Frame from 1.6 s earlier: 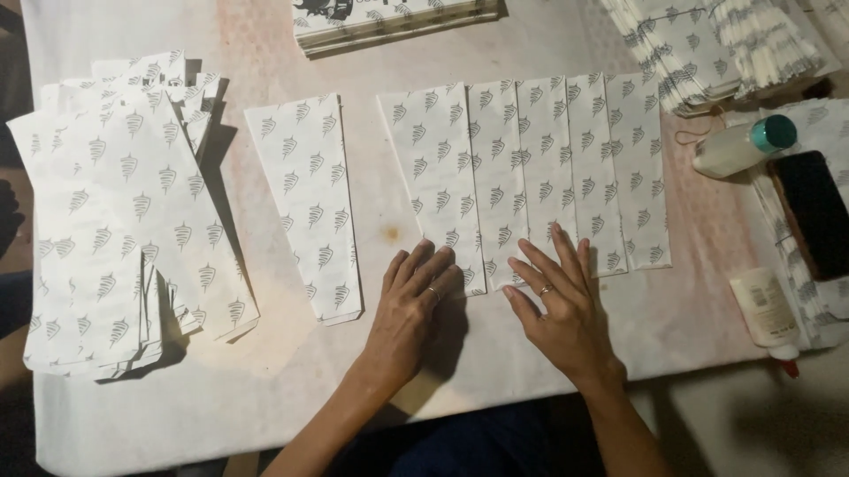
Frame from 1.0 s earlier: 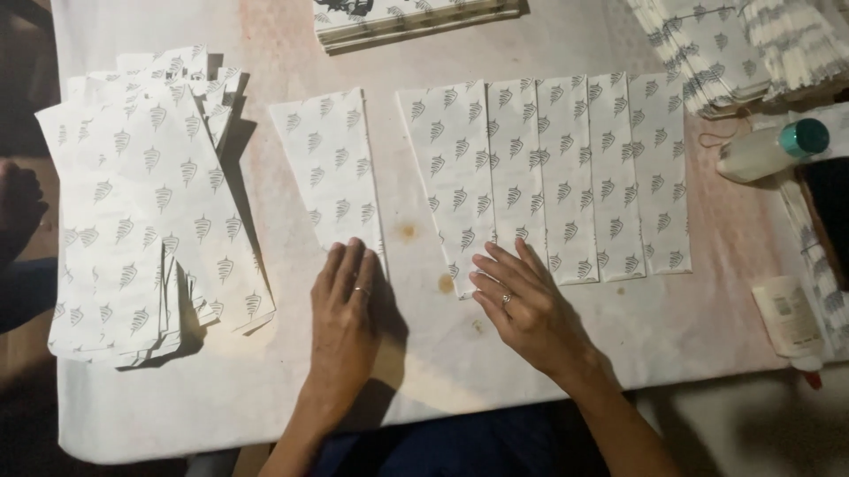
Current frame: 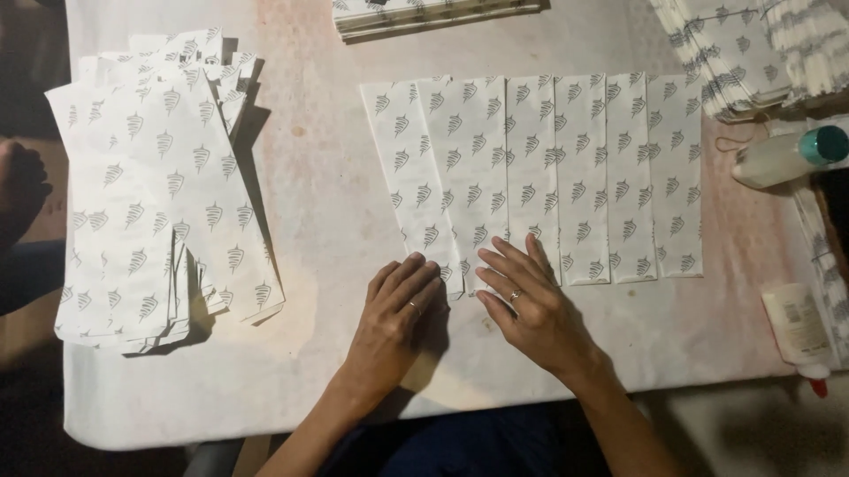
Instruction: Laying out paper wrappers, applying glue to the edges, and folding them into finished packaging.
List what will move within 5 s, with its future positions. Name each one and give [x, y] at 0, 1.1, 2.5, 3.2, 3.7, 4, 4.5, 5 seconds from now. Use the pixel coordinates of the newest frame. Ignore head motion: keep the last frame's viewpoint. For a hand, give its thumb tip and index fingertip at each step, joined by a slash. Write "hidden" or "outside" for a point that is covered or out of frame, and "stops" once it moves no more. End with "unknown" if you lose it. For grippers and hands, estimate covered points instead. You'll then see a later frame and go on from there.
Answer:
white leaf-print paper wrapper: [225, 199] [225, 199] [225, 199] [244, 199] [371, 184] [364, 188] stops
left hand: [442, 302]/[442, 280] [439, 304]/[435, 283] [424, 295]/[431, 282] [288, 290]/[285, 245] [386, 271]/[388, 235] [393, 273]/[383, 248] [384, 280]/[390, 250] [377, 309]/[377, 292]
right hand: [476, 294]/[475, 272] [465, 302]/[462, 277] [446, 293]/[449, 289] [448, 299]/[429, 287] [452, 295]/[430, 282] [456, 292]/[439, 267] [471, 274]/[465, 249] [400, 316]/[397, 298]

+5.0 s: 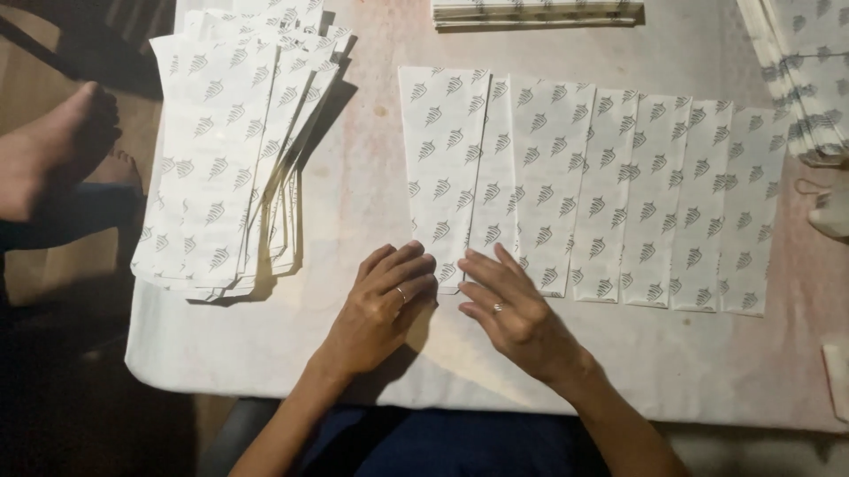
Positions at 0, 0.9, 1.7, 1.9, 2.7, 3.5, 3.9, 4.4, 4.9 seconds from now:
white leaf-print paper wrapper: [440, 178] [435, 175] [420, 190] [426, 202] stops
white leaf-print paper wrapper: hidden hidden hidden hidden [187, 167] [360, 196] [344, 197] [348, 180] [342, 186]
left hand: [435, 295]/[439, 278] [437, 286]/[435, 279] [418, 287]/[426, 275] [320, 240]/[309, 225] [259, 217]/[250, 204] [409, 262]/[393, 231] [369, 296]/[374, 283] [374, 285]/[376, 277] [368, 283]/[374, 273]
right hand: [459, 305]/[459, 287] [446, 287]/[456, 290] [448, 289]/[446, 282] [449, 292]/[447, 281] [450, 296]/[446, 281] [449, 292]/[439, 278] [395, 304]/[396, 291] [387, 292]/[397, 291] [393, 287]/[395, 281]

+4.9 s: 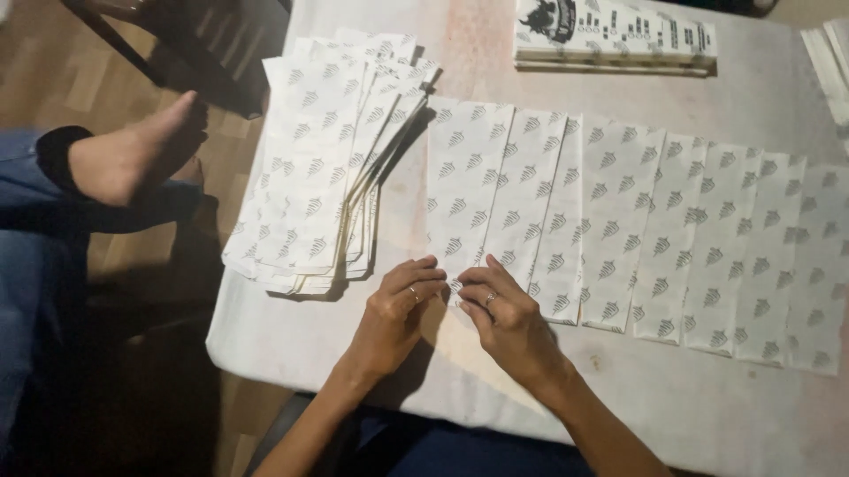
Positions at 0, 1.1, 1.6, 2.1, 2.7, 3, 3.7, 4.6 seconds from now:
white leaf-print paper wrapper: hidden [379, 163] [443, 197] [445, 196] [460, 214] [469, 209] [469, 209] [420, 192]
white leaf-print paper wrapper: hidden hidden hidden hidden [459, 168] [417, 164] [375, 165] [361, 164]
left hand: [437, 294]/[445, 285] [389, 250]/[391, 227] [425, 284]/[436, 251] [425, 237]/[393, 216] [422, 224]/[410, 205] [424, 219]/[396, 206] [382, 216]/[389, 202] [422, 248]/[419, 222]
right hand: [459, 301]/[462, 295] [459, 303]/[454, 291] [460, 303]/[452, 290] [461, 304]/[453, 290] [460, 302]/[450, 279] [467, 302]/[437, 278] [472, 304]/[437, 286] [468, 303]/[441, 284]

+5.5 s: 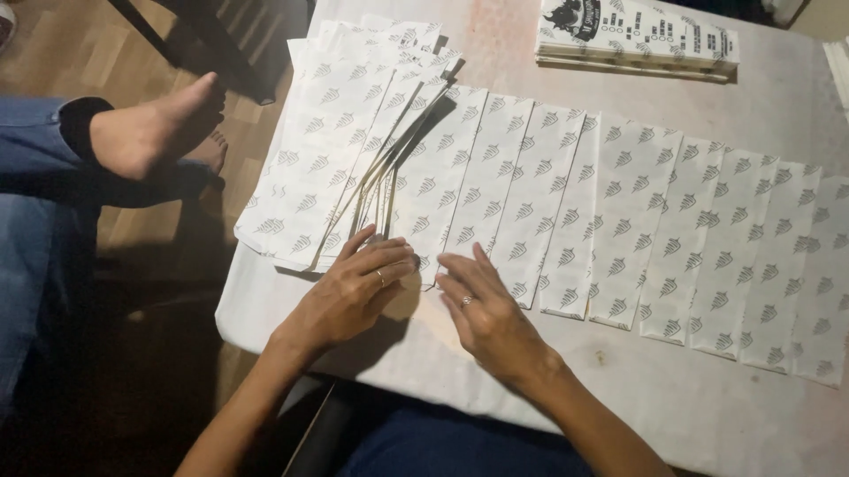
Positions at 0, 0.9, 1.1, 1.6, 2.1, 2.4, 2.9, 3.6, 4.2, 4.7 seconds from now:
white leaf-print paper wrapper: [432, 183] [434, 183] [434, 182] [457, 180] [439, 175] stops
left hand: [403, 287]/[416, 269] [405, 270]/[408, 265] [409, 271]/[410, 263] [413, 277]/[436, 262] [497, 286]/[515, 288] [704, 316]/[730, 315] [795, 362]/[815, 361] [808, 369]/[813, 353] [806, 373]/[813, 353] [809, 360]/[805, 347]
right hand: [447, 293]/[435, 276] [418, 277]/[427, 278] [420, 277]/[426, 273] [440, 279]/[437, 267] outside outside outside outside outside outside

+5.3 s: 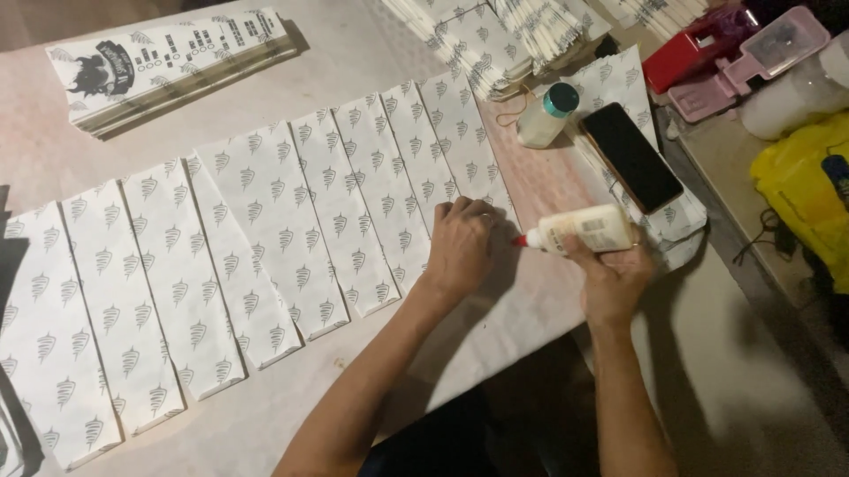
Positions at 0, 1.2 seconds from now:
white glue bottle with red nozzle: [581, 232] [532, 245]
left hand: [488, 235]/[492, 229] [460, 267]/[462, 251]
right hand: [561, 235]/[596, 222] [515, 261]/[544, 241]

